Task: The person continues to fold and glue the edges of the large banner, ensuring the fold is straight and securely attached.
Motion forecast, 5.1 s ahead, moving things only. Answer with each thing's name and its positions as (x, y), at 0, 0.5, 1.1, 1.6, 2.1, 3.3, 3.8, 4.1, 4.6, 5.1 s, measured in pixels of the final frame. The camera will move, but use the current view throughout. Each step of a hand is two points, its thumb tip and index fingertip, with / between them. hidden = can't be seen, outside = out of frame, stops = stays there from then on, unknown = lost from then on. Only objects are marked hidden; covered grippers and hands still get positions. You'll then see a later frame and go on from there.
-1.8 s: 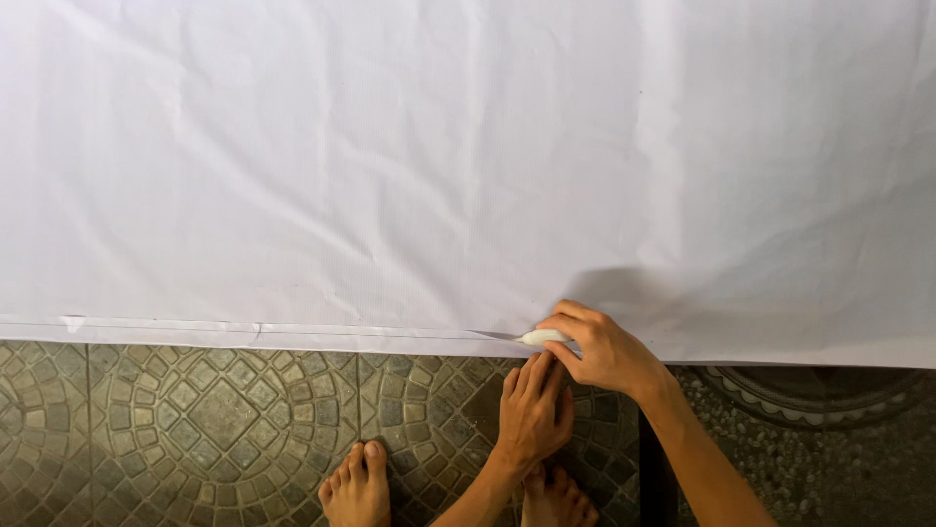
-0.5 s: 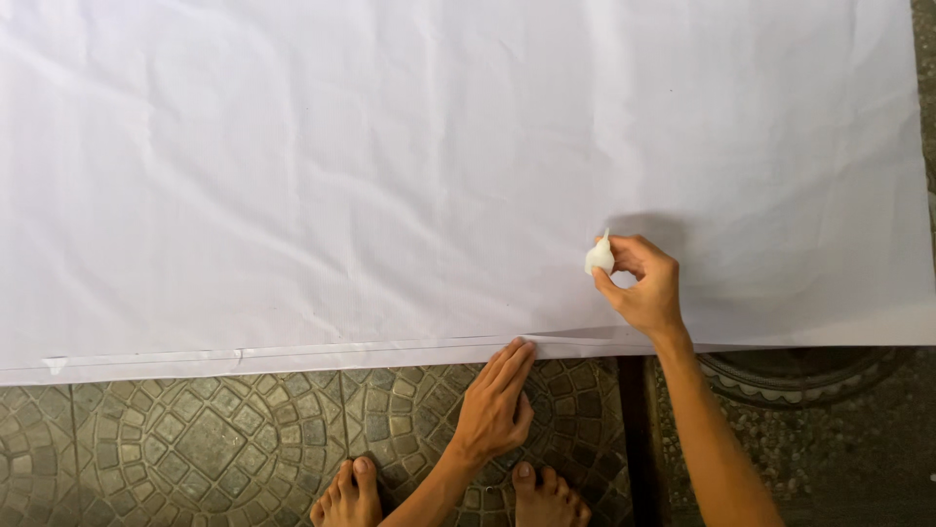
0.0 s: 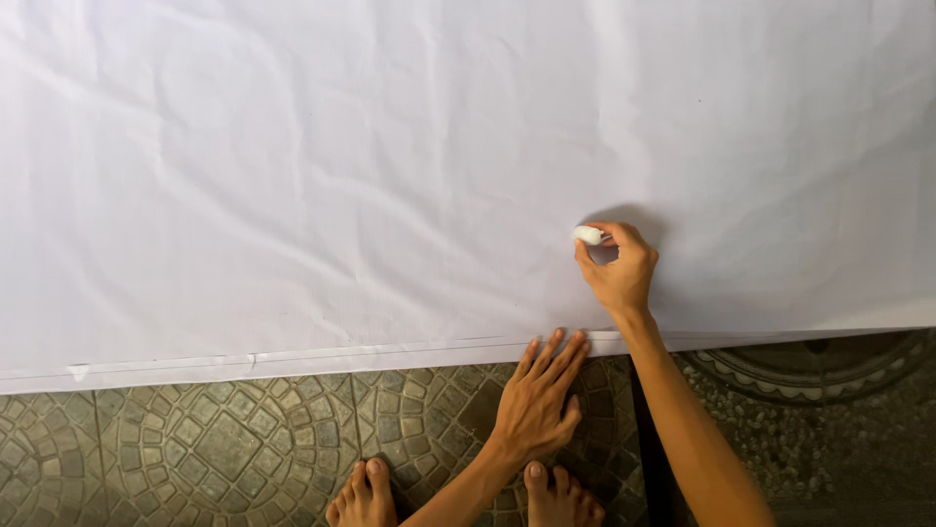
large white banner: (465, 179) (448, 185) (439, 185) (446, 186) (490, 191) (511, 191) (512, 189) (514, 185) stops
left hand: (574, 398)/(588, 342) (557, 400)/(572, 362) (449, 404)/(480, 362) (502, 414)/(523, 361) (593, 403)/(614, 356) (681, 397)/(703, 346) (685, 358)/(695, 342) (690, 386)/(714, 343) (634, 353)/(637, 327) (610, 352)/(601, 346)
right hand: (582, 240)/(590, 228) (558, 385)/(545, 353) (577, 392)/(560, 358) (537, 394)/(525, 357) (660, 347)/(664, 325) (701, 326)/(714, 318) (693, 362)/(692, 325) (700, 357)/(704, 318) (722, 346)/(747, 315) (583, 277)/(611, 226)

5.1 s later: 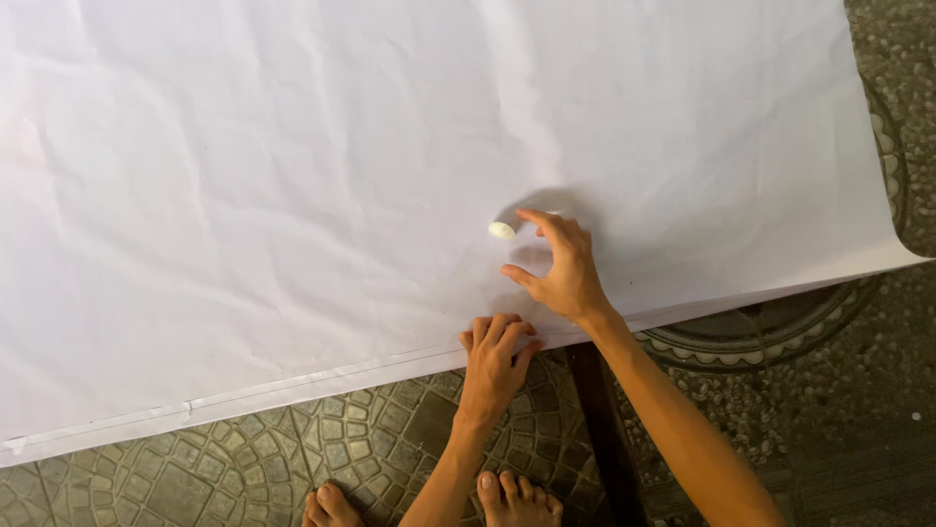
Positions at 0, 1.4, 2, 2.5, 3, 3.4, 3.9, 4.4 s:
small white glue bottle: (502, 230) (576, 321) (625, 311) (667, 305) (686, 227) (672, 193) (684, 202) (684, 202)
large white banner: (417, 183) (444, 192) (440, 193) (440, 190) (439, 186) (441, 182) (434, 181) (431, 182)
right hand: (502, 270)/(520, 215) (580, 329)/(571, 325) (626, 318)/(625, 323) (666, 312)/(660, 304) (679, 242)/(700, 229) (664, 203)/(680, 187) (694, 229)/(742, 205) (544, 403)/(535, 346)

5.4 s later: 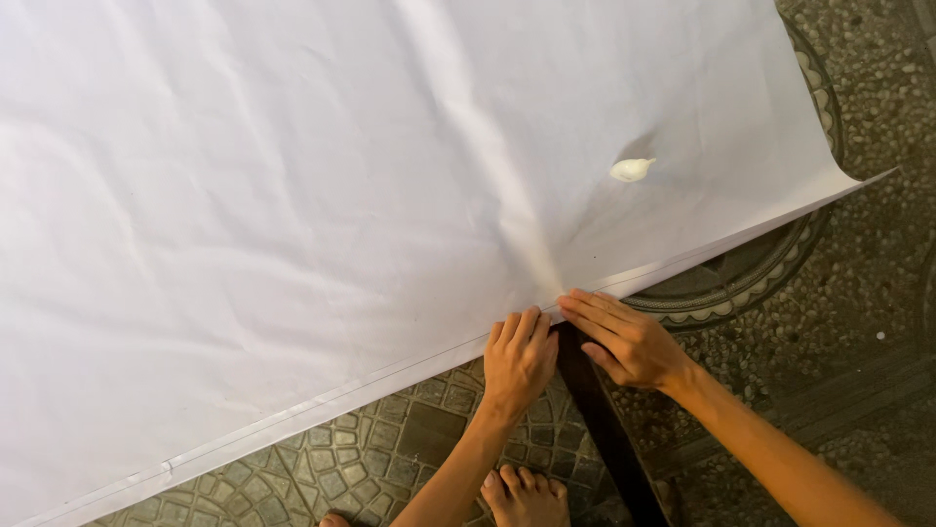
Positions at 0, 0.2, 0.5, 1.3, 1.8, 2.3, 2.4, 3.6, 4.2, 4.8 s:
small white glue bottle: (630, 170) (630, 170) (630, 170) (630, 170) (630, 170) (630, 170) (630, 170) (635, 166) (629, 237) (646, 237)
large white banner: (373, 187) (367, 183) (371, 181) (371, 179) (371, 184) (360, 192) (356, 192) (340, 174) (331, 152) (284, 126)
left hand: (557, 330)/(548, 319) (545, 310)/(549, 309) (536, 306)/(548, 315) (602, 363)/(601, 306) (605, 360)/(610, 301) (527, 382)/(527, 327) (516, 387)/(517, 332) (610, 277)/(604, 270) (598, 264)/(605, 260) (607, 274)/(607, 258)
right hand: (578, 349)/(561, 314) (582, 350)/(567, 309) (600, 342)/(584, 298) (622, 326)/(608, 291) (657, 310)/(639, 282) (656, 304)/(639, 281) (656, 304)/(640, 280) (618, 177)/(640, 174) (614, 239)/(630, 233) (630, 239)/(644, 234)

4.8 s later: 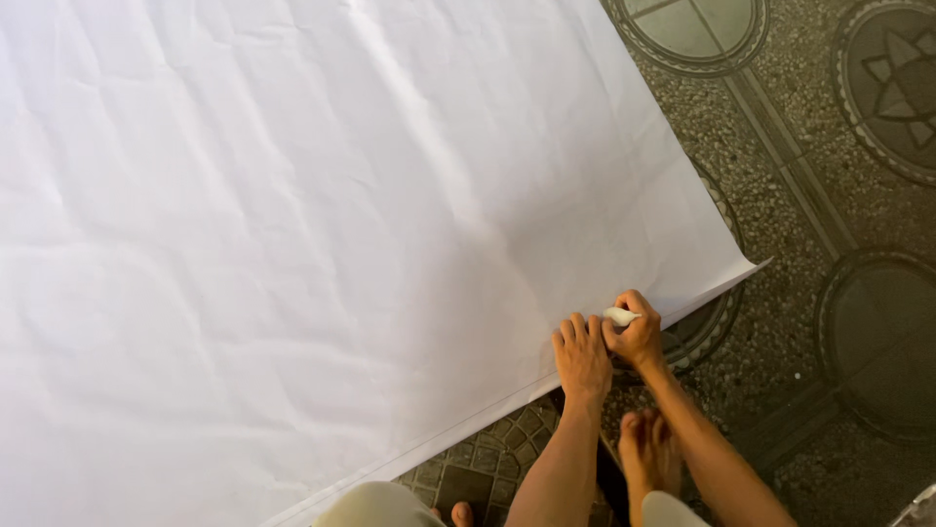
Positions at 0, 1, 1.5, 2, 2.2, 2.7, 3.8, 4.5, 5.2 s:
small white glue bottle: (620, 316) (619, 318) (617, 313) (623, 319) (637, 320) (656, 314) (672, 278) (641, 325) (691, 305)
large white banner: (329, 242) (319, 178) (349, 179) (415, 220) (436, 232) (474, 262) (464, 276) (487, 280) (492, 277)
left hand: (595, 348)/(594, 335) (608, 329)/(599, 331) (594, 311)/(594, 328) (607, 327)/(598, 331) (611, 327)/(598, 333) (618, 329)/(602, 336) (626, 346)/(620, 343) stops
right hand: (609, 318)/(619, 314) (608, 313)/(617, 310) (607, 300)/(617, 308) (616, 319)/(626, 314) (627, 321)/(633, 312) (647, 319)/(652, 311) (668, 285)/(657, 278) (649, 330)/(641, 325) (693, 312)/(687, 310)

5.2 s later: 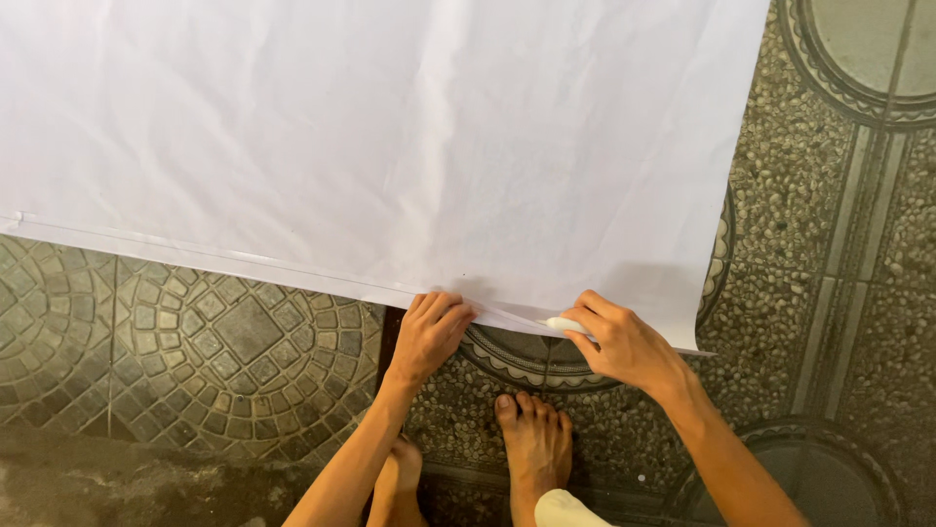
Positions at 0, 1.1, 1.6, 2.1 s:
small white glue bottle: (570, 325) (608, 241) stops
left hand: (474, 308)/(470, 313) (554, 373)/(563, 322) (543, 372)/(557, 339) (504, 337)/(513, 321)
right hand: (566, 333)/(563, 327) (605, 245)/(611, 235) (541, 364)/(533, 338) (538, 331)/(540, 323)

